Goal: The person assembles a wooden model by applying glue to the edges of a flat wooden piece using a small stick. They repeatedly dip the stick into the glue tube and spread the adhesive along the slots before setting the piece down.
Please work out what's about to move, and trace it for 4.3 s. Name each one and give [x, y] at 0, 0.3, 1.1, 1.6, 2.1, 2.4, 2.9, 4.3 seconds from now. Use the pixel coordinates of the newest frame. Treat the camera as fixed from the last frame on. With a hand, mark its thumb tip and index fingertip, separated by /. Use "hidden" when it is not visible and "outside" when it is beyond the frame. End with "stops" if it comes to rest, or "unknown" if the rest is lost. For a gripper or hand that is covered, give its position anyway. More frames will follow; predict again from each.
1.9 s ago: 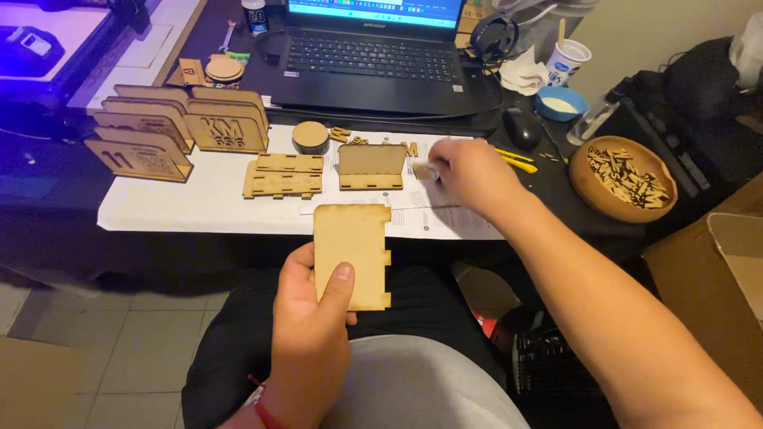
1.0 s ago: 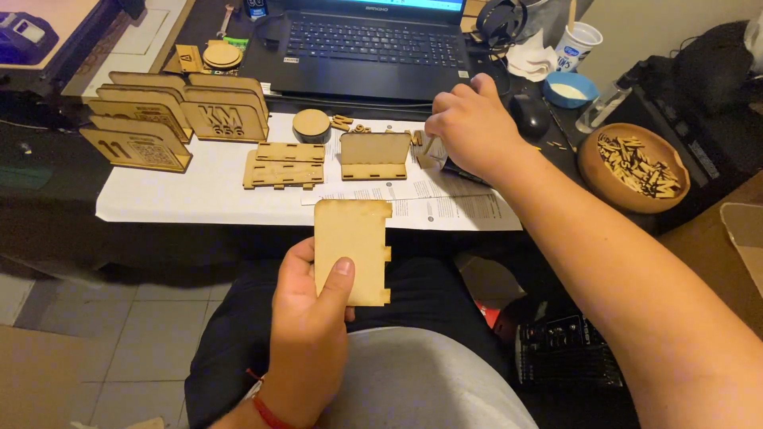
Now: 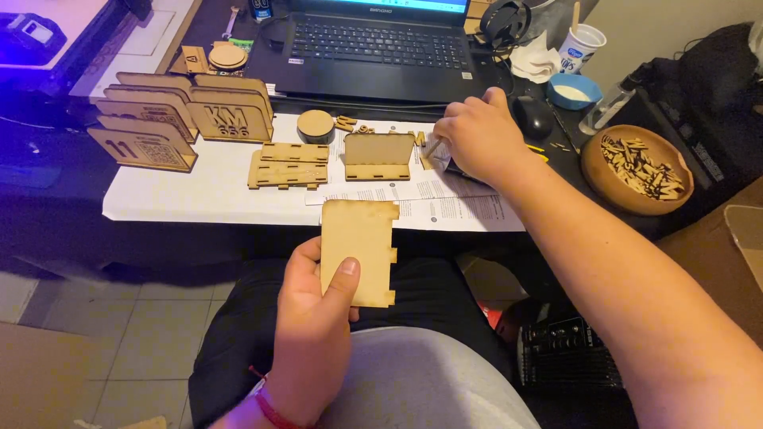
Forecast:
flat wooden panel with three tabs: [358, 254] [359, 254] [356, 250] [312, 236] [319, 255] [319, 256] [346, 264] [346, 241]
small wooden glue stick: [436, 144] [441, 137] [572, 76] [486, 172] [406, 261] [423, 246] [457, 217] [410, 306]
left hand: [349, 264]/[345, 244] [350, 265]/[346, 244] [350, 258]/[336, 242] [302, 241]/[299, 222] [302, 260]/[302, 230] [308, 259]/[311, 240] [334, 268]/[337, 245] [333, 249]/[328, 227]
right hand: [454, 132]/[440, 143] [456, 132]/[451, 139] [579, 96]/[558, 104] [660, 174]/[624, 189] [414, 258]/[407, 275] [519, 193]/[493, 203] [463, 230]/[459, 229] [428, 319]/[422, 307]

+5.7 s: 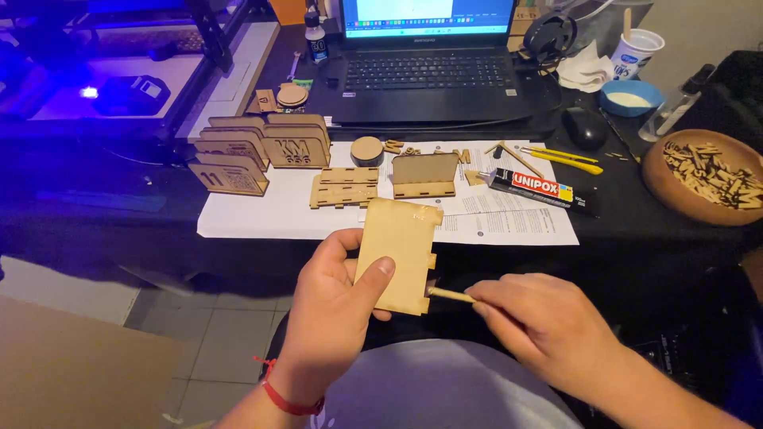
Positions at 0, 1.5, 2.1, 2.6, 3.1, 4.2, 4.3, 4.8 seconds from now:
flat wooden panel with three tabs: [397, 256] [409, 296] [414, 316] [417, 324] stops
small wooden glue stick: [461, 297] [491, 244] [451, 313] [515, 261] [500, 330] [513, 337] [507, 338] [504, 330]
left hand: [388, 260]/[383, 242] [396, 279]/[402, 277] [404, 272]/[410, 302] [407, 286]/[413, 311] [411, 287]/[420, 312] stops
right hand: [479, 312]/[470, 299] [506, 252]/[496, 246] [485, 294]/[472, 288] [507, 290]/[504, 285] [482, 324]/[471, 322] [490, 335]/[482, 328] [482, 342]/[474, 330] [482, 333]/[474, 329]

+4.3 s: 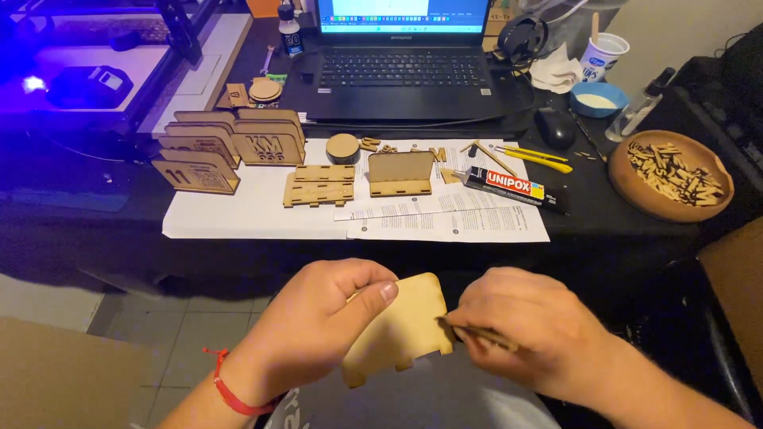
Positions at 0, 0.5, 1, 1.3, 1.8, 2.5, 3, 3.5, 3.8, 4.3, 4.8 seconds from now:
flat wooden panel with three tabs: [396, 327] [394, 325] [394, 316] [392, 286] [392, 290] [342, 271] [331, 277] [357, 271] [376, 256] [445, 246] [464, 243]
small wooden glue stick: [479, 332] [477, 325] [498, 325] [552, 287] [479, 317] [511, 149] [477, 200] [515, 153] [476, 137] [466, 158] [470, 172]
left hand: [388, 286]/[397, 310] [386, 287]/[396, 307] [381, 276]/[389, 296] [371, 252]/[387, 268] [374, 257]/[389, 266] [316, 246]/[330, 244] [301, 251]/[317, 249] [333, 242]/[348, 254] [356, 227]/[369, 244] [438, 225]/[440, 227] [462, 228]/[455, 233]
right hand: [456, 337]/[447, 326] [455, 329]/[447, 324] [490, 331]/[485, 321] [533, 301]/[531, 313] [492, 332]/[462, 335] [521, 151]/[515, 151] [484, 206]/[489, 214] [499, 169]/[500, 169] [494, 130]/[486, 129] [483, 149]/[472, 152] [484, 163]/[473, 165]

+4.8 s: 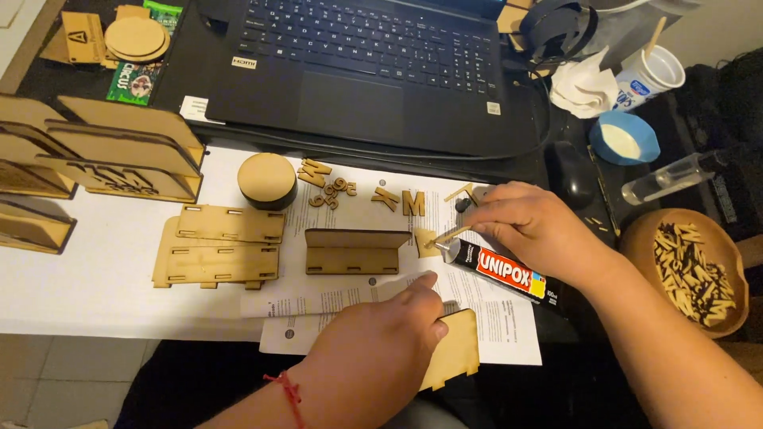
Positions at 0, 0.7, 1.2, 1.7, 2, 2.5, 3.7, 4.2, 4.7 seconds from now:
flat wooden panel with three tabs: [435, 352] [441, 349] [446, 356] [397, 341] [395, 316] [407, 338] stops
small wooden glue stick: [455, 232] [444, 229] [499, 197] [512, 238] [525, 322] [514, 316] [506, 326] [508, 323] [509, 317]
left hand: [435, 331]/[423, 327] [442, 327]/[429, 313] [438, 326]/[442, 305] [370, 312]/[381, 315] [370, 312]/[377, 300] [379, 334]/[392, 317] [371, 334]/[387, 312] [371, 335]/[384, 315] [370, 337]/[380, 322]
right hand: [477, 225]/[461, 224] [476, 218]/[458, 217] [515, 204]/[509, 199] [543, 258]/[530, 283] [541, 343]/[542, 343] [533, 340]/[534, 322] [530, 350]/[535, 341] stops

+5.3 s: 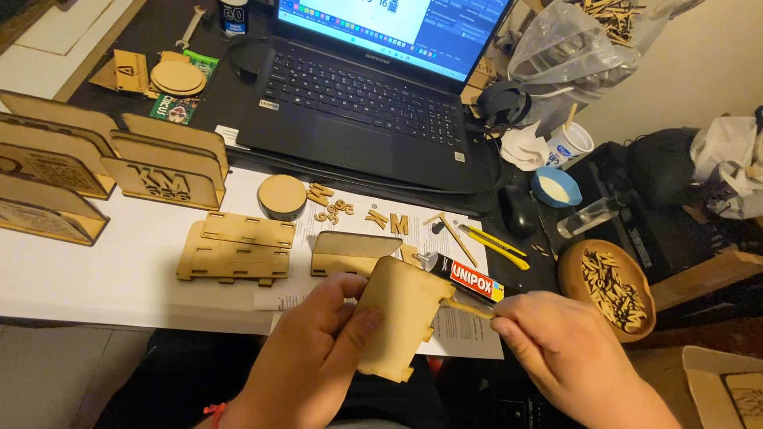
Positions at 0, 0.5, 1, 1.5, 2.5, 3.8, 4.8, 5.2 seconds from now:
flat wooden panel with three tabs: [401, 318] [402, 312] [403, 314] [402, 316] [402, 317] [399, 307] [375, 343] [347, 318]
small wooden glue stick: [478, 311] [490, 335] [461, 340] [468, 334] [462, 348] [446, 377] [513, 290] [455, 244]
left hand: [376, 312]/[385, 302] [378, 303]/[387, 296] [380, 305]/[389, 297] [380, 305]/[387, 300] [381, 307]/[389, 297] [376, 295]/[382, 289] [336, 364]/[351, 338] [322, 326]/[326, 315]
right hand: [497, 326]/[501, 326] [508, 349]/[507, 340] [482, 354]/[482, 351] [489, 349]/[489, 351] [477, 356]/[485, 378] [463, 389]/[471, 396] [516, 298]/[501, 300] [470, 249]/[460, 240]

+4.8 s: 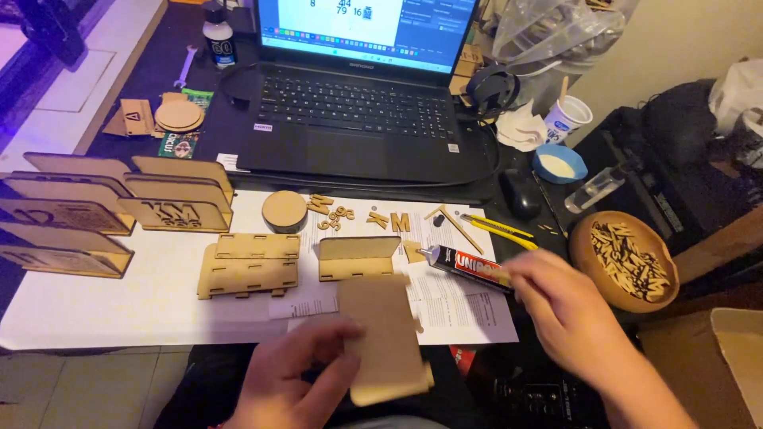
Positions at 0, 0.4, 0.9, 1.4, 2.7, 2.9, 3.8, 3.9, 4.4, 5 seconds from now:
flat wooden panel with three tabs: [381, 338] [354, 319] [332, 320] [335, 337] [344, 337] [343, 338] [351, 330] [353, 323] [370, 311] [372, 314]
small wooden glue stick: [513, 273] [454, 235] [432, 236] [429, 239] [425, 244] [424, 243] [453, 225] [454, 234] [455, 301] [436, 313]
left hand: [346, 361]/[359, 336] [332, 328]/[334, 318] [312, 328]/[310, 320] [313, 341]/[310, 319] [323, 340]/[324, 301] [321, 339]/[321, 302] [331, 330]/[338, 303] [335, 325]/[340, 298] [352, 312]/[356, 290] [354, 317]/[362, 292]
right hand: [515, 280]/[503, 283] [469, 237]/[459, 230] [445, 238]/[433, 232] [439, 242]/[424, 235] [443, 240]/[420, 244] [440, 241]/[420, 243] [468, 230]/[454, 235] [469, 250]/[458, 258] [481, 311]/[464, 294] [458, 325]/[441, 307]

